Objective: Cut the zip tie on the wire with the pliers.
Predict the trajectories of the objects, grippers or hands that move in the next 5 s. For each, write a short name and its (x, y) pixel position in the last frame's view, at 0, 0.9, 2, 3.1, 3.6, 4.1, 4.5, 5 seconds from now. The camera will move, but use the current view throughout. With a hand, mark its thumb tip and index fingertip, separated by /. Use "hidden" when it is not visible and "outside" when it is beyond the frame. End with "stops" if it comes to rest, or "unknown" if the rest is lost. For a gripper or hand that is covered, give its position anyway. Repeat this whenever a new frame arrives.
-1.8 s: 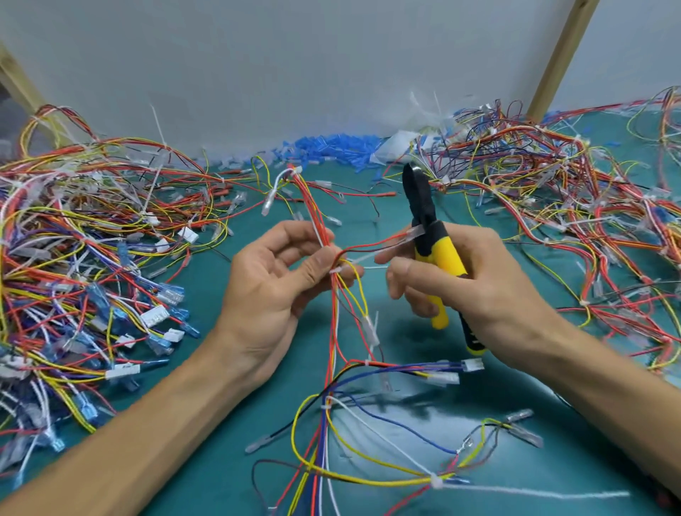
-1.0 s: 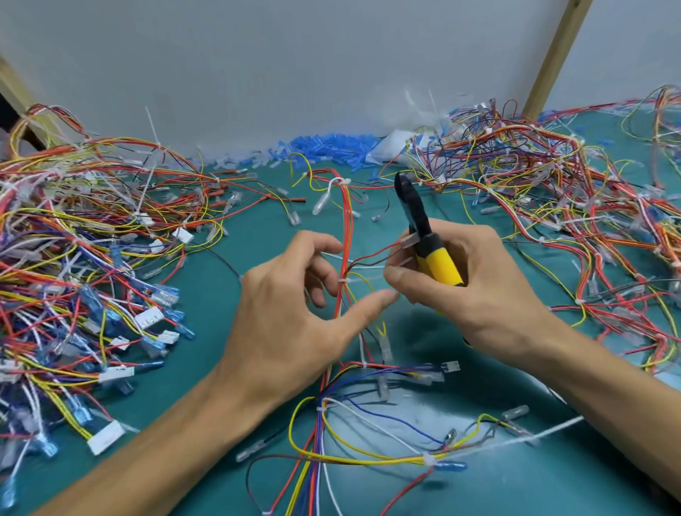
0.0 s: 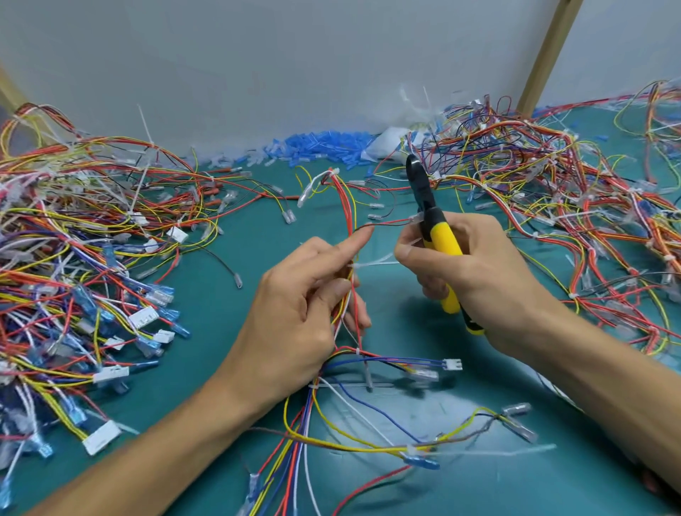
yellow and black cutting pliers: (438, 228) (418, 251) (404, 272) (406, 274) (401, 283) (403, 286) (413, 267) (401, 286)
multicolored wire harness with zip ties: (337, 322) (333, 318) (334, 320) (331, 312) (331, 313) (331, 315) (321, 312) (323, 313)
left hand: (334, 279)/(368, 231) (332, 264)/(319, 211) (348, 270)/(340, 244) (332, 262)/(329, 235) unknown
right hand: (397, 254)/(403, 257) (392, 275)/(404, 265) (387, 317)/(386, 293) (400, 303)/(402, 285) (397, 309)/(405, 292) (403, 316)/(411, 293) (404, 316)/(410, 287) (401, 321)/(403, 300)

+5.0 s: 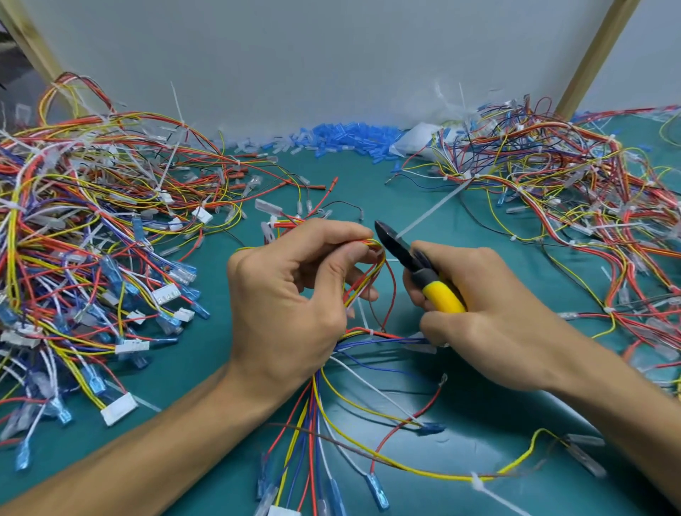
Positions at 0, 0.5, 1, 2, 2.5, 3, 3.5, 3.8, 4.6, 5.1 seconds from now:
yellow and black cutting pliers: (431, 284) (431, 290) (441, 276) (443, 295) (440, 299) (448, 293) (439, 297) (445, 298) (445, 277) (439, 292)
left hand: (348, 238)/(362, 236) (355, 240)/(362, 235) (381, 253)/(377, 232) (325, 268)/(357, 244) (330, 268)/(365, 246) (337, 258)/(365, 238) (323, 270)/(365, 234) (344, 260)/(374, 235) (378, 250)/(377, 262) (371, 252)/(367, 264)
right hand: (428, 319)/(432, 298) (432, 336)/(446, 304) (446, 338)/(454, 301) (449, 325)/(448, 304) (446, 327)/(457, 303) (454, 331)/(448, 297) (444, 319)/(447, 305) (442, 306)/(465, 306) (444, 289)/(450, 282) (449, 313)/(449, 289)

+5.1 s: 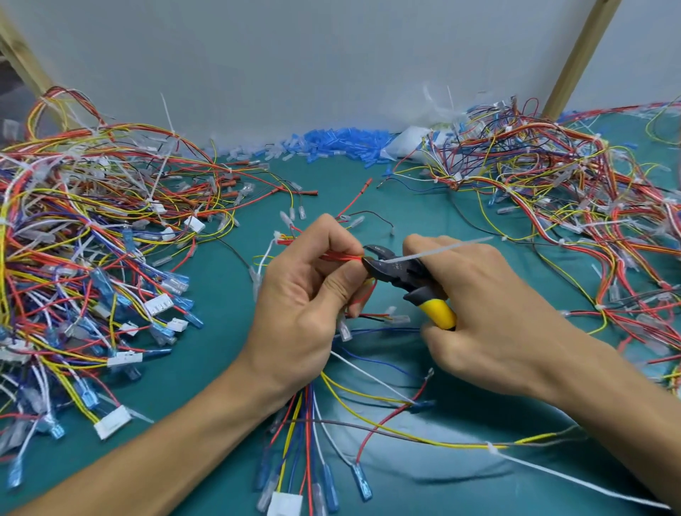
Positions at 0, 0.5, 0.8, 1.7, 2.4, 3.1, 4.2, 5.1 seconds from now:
left hand: (361, 257)/(357, 269) (366, 263)/(363, 276) (366, 254)/(380, 273) (362, 253)/(368, 275) (361, 255)/(364, 277) stops
right hand: (440, 316)/(439, 292) (445, 308)/(437, 301) (434, 291)/(435, 290) (436, 321)/(452, 305) (437, 331)/(444, 308) (435, 326)/(446, 307) (434, 337)/(445, 309) (423, 331)/(436, 307)

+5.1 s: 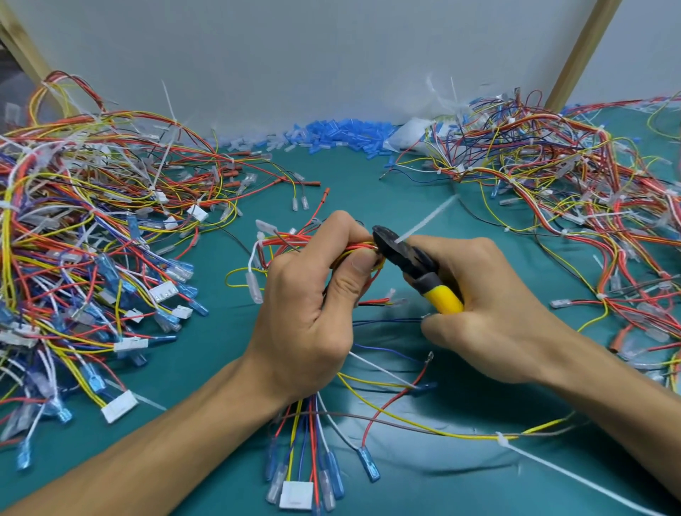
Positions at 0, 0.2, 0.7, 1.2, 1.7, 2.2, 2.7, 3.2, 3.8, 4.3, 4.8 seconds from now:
yellow and black cutting pliers: (435, 286) (439, 288) (437, 293) (426, 290) (410, 280) (398, 278) (394, 250) (401, 257) (395, 261) (405, 267) (402, 255)
multicolored wire harness with zip ties: (355, 303) (356, 303) (356, 305) (353, 298) (345, 291) (339, 288) (324, 274) (333, 276) (330, 280) (341, 289) (331, 285)
left hand: (366, 237)/(368, 259) (366, 240)/(366, 264) (364, 243)/(366, 265) (355, 233)/(356, 258) (339, 228)/(347, 255) (328, 235)/(343, 252) (311, 209)/(321, 235) (320, 208)/(328, 234) (316, 232)/(325, 243) (325, 236)/(342, 247) (321, 211)/(333, 236)
right hand: (428, 318)/(441, 293) (443, 322)/(455, 296) (442, 319)/(458, 297) (425, 325)/(428, 298) (351, 321)/(400, 280) (343, 325)/(360, 257) (370, 277)/(380, 246) (378, 275)/(387, 264) (372, 272)/(374, 253) (384, 281)/(420, 295) (384, 277)/(395, 257)

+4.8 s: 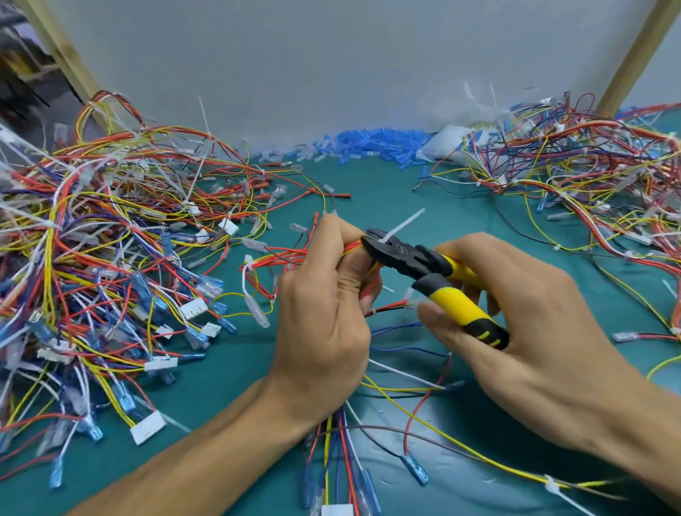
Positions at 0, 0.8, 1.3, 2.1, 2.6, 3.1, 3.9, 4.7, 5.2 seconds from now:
yellow and black cutting pliers: (444, 282) (461, 279) (470, 254) (546, 207) (506, 225) (501, 233) (525, 234) (519, 239) (516, 262)
multicolored wire harness with zip ties: (366, 313) (370, 321) (363, 302) (368, 272) (369, 276) (386, 276) (409, 291) (376, 266) (381, 271)
left hand: (357, 233)/(369, 259) (367, 242)/(376, 270) (357, 254)/(374, 209) (362, 254)/(347, 194) (398, 271)/(375, 205) (412, 279)/(395, 184) (442, 284)/(404, 191) (391, 260)/(374, 155) (395, 261)/(390, 164)
right hand: (423, 306)/(435, 283) (434, 299)/(482, 318) (442, 279)/(468, 301) (501, 248)/(500, 264) (472, 264)/(485, 273) (463, 260)/(485, 282) (475, 270)/(496, 262) (551, 273)/(512, 252) (562, 284)/(515, 270)

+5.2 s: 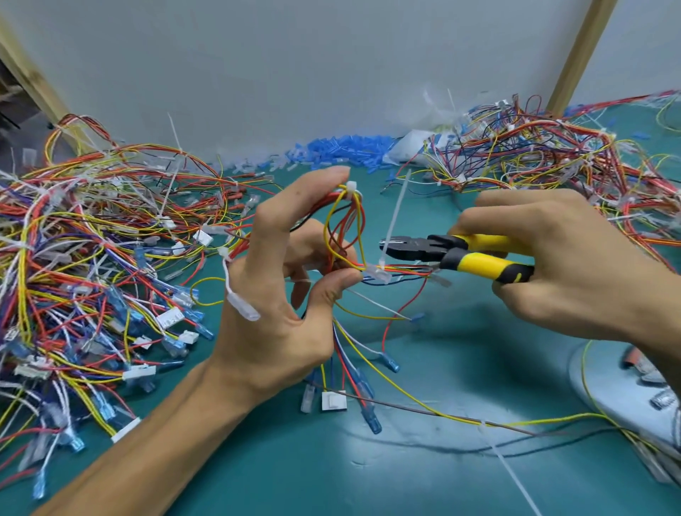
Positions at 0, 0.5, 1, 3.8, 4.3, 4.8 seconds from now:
yellow and black cutting pliers: (463, 253) (459, 267) (456, 281) (462, 243) (498, 194) (462, 225)
multicolored wire harness with zip ties: (336, 268) (339, 276) (341, 287) (320, 258) (340, 260) (345, 260)
left hand: (353, 259)/(331, 172) (348, 262)/(329, 181) (384, 221)/(344, 184) (355, 246)/(327, 169) (337, 284)/(303, 174) (352, 277)/(306, 180)
right hand: (501, 269)/(463, 260) (511, 287)/(460, 279) (495, 305)/(482, 291) (467, 301)/(470, 268) (457, 246)/(469, 209) (439, 273)/(447, 239)

